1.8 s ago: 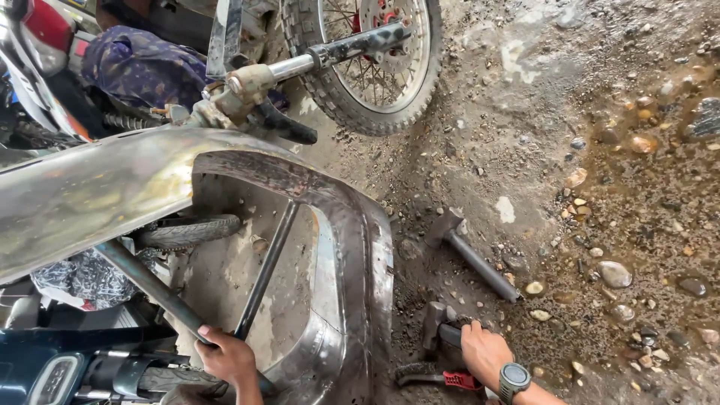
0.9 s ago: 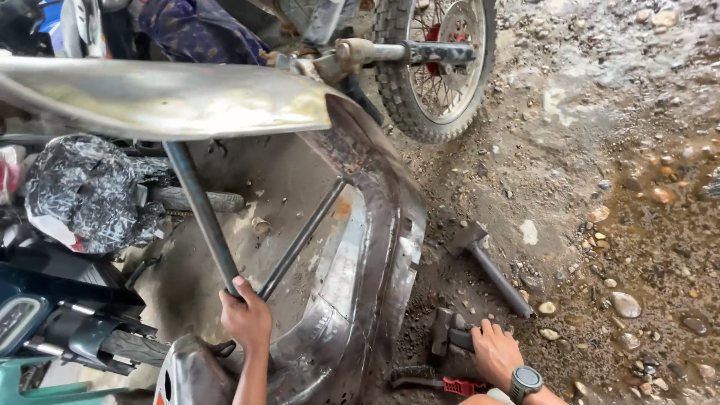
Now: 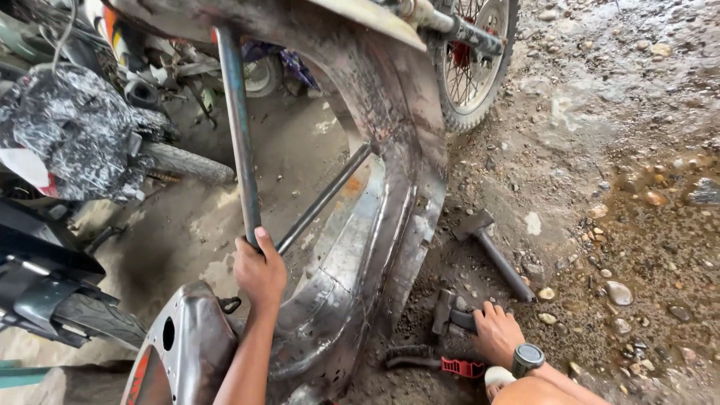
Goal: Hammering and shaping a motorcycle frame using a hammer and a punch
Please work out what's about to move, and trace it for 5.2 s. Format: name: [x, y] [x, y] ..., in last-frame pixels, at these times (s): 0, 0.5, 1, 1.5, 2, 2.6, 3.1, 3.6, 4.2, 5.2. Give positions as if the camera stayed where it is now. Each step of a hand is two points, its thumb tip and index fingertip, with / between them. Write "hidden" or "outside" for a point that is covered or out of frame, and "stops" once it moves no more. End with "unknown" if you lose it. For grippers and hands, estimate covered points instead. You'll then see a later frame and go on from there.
left hand: [260, 232]/[260, 251] [259, 239]/[260, 251] [258, 239]/[257, 250] [256, 241]/[257, 252] [257, 239]/[256, 247] [255, 241]/[254, 247] [252, 244]/[253, 252] [252, 245]/[252, 257] [252, 246]/[251, 258] [251, 247]/[247, 246]
right hand: [474, 338]/[480, 320] [452, 354]/[457, 332] [458, 381]/[457, 363] [454, 361]/[458, 337] [468, 343]/[466, 319] [428, 254]/[424, 228] [421, 252]/[418, 204] [436, 267]/[408, 241] [420, 297]/[390, 277] [459, 338]/[457, 312]

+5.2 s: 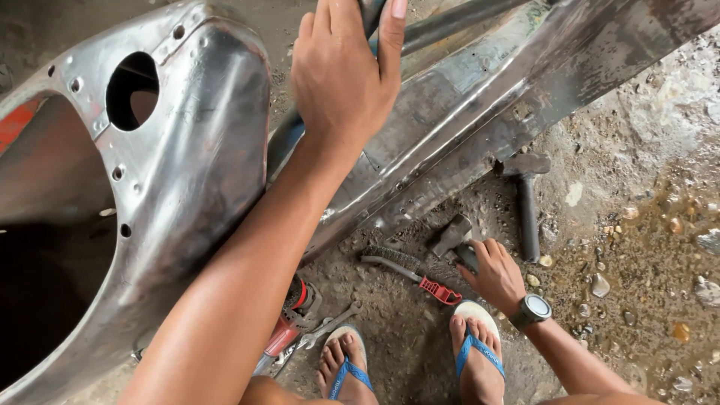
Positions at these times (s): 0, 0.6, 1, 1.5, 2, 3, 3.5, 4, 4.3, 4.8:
wire brush with red handle: [419, 279] [419, 279] [419, 279] [419, 279] [419, 281] [428, 253] [459, 230] [463, 176] [418, 202] [455, 180]
right hand: [459, 266]/[472, 242] [458, 256]/[470, 229] [436, 222]/[431, 192] [413, 241]/[397, 211] [426, 287]/[434, 263] [444, 266]/[445, 271] [480, 229]/[486, 232] [467, 182]/[495, 178] [424, 199]/[454, 192] [452, 181]/[485, 177]

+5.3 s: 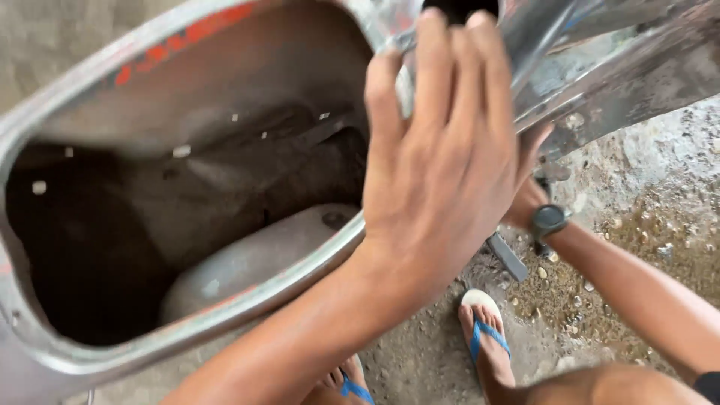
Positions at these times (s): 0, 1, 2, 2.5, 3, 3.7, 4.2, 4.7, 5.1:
wire brush with red handle: [549, 178] [557, 192] [599, 185] [610, 170] [542, 195] [521, 243] [544, 227] [563, 207] [571, 203]
left hand: [558, 108]/[475, 16] [514, 108]/[534, 5] [546, 94]/outside [509, 202]/[516, 159] [418, 199]/[417, 169] [414, 205]/[413, 169] [443, 203]/[436, 161] [432, 188]/[438, 150] [426, 187]/[437, 149]
right hand: [534, 162]/[565, 171] [535, 195]/[516, 184] [564, 201]/[578, 220] [567, 192]/[569, 197] [520, 218]/[519, 205] [476, 270]/[475, 262] [485, 261]/[492, 240] [508, 248]/[500, 230] [518, 238]/[513, 225]

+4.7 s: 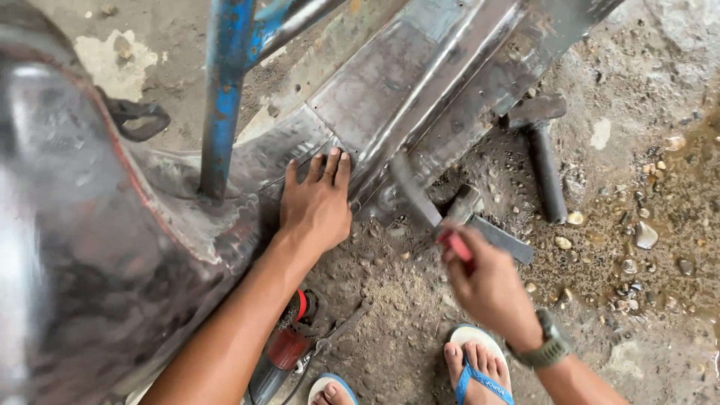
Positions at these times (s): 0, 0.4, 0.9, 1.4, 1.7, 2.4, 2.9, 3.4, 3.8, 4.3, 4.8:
wire brush with red handle: [436, 223] [461, 209] [445, 270] [505, 301] [500, 301] [499, 274] [458, 251] [452, 242] stops
left hand: [346, 206]/[343, 158] [342, 204]/[346, 154] [363, 199]/[341, 159] [422, 177]/[399, 135] [433, 170]/[408, 134] [437, 182]/[409, 138] [406, 157]/[405, 135] [396, 156]/[401, 137] [393, 159]/[399, 141] [397, 165]/[403, 142] [385, 165]/[399, 145]
right hand: [450, 255]/[436, 234] [463, 239]/[457, 222] [466, 287]/[453, 263] [514, 322]/[508, 297] [508, 323]/[504, 295] [507, 290]/[509, 266] [473, 233]/[471, 215] [436, 153]/[434, 156] [435, 142]/[418, 144] [438, 144]/[414, 141] [432, 151]/[408, 153]

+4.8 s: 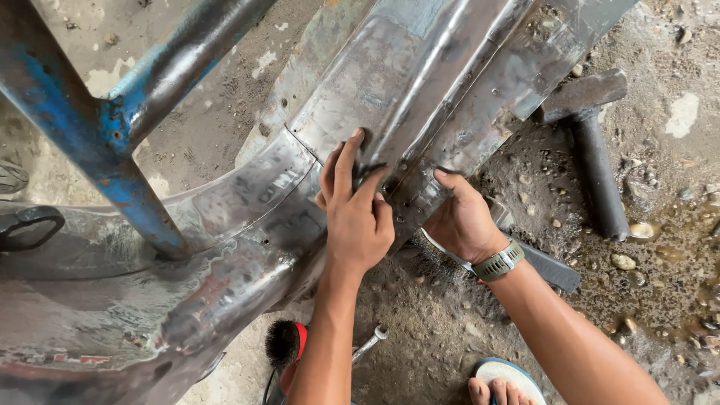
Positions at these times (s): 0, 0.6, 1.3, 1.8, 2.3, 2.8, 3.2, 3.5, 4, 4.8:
short sledgehammer with flat grey handle: [536, 261] [536, 261] [536, 261] [536, 261] [536, 261] [536, 261] [536, 261] [497, 255] [463, 201] [438, 179]
left hand: [374, 198]/[391, 172] [384, 201]/[398, 167] [393, 211]/[413, 158] [399, 207]/[414, 160] [393, 207]/[403, 164] [348, 168]/[324, 139] [329, 172]/[315, 149] [323, 172]/[314, 151] [321, 176]/[317, 154] [321, 180]/[316, 154]
right hand: [435, 172]/[409, 173] [440, 165]/[413, 169] [442, 161]/[424, 156] [449, 162]/[431, 160] [450, 157]/[427, 156] [525, 181]/[535, 164] [513, 233]/[529, 231] [511, 270]/[519, 247] [487, 220]/[502, 205] [446, 188]/[474, 180]

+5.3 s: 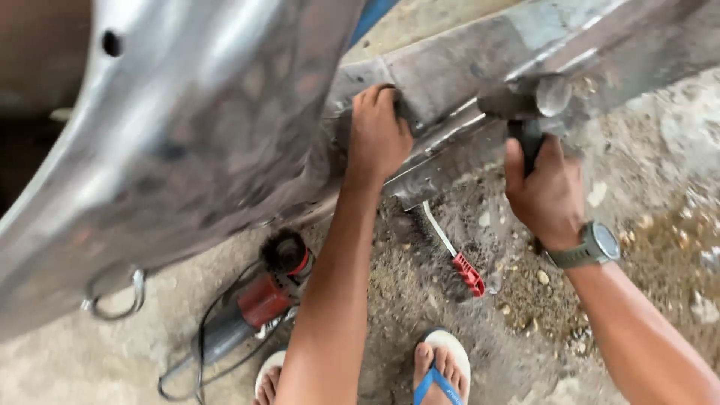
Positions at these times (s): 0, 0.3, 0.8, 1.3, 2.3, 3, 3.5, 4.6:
short sledgehammer with flat grey handle: [525, 126] [484, 139] [531, 136] [531, 153] [502, 234] [494, 244] stops
wire brush with red handle: [451, 251] [451, 251] [451, 251] [451, 251] [451, 251] [445, 253] [464, 268] [477, 200]
left hand: [389, 127]/[389, 100] [387, 126]/[386, 97] [379, 124]/[390, 99] [383, 119]/[389, 102] [483, 167]/[463, 133] [419, 84]/[401, 67] [411, 86]/[404, 73] [406, 87]/[401, 75]
right hand: [491, 146]/[517, 153] [472, 159]/[498, 168] [519, 150]/[530, 160] [510, 157]/[523, 164] [497, 247]/[520, 237] [453, 289]/[468, 267] [471, 306]/[475, 283] [456, 220]/[447, 218]

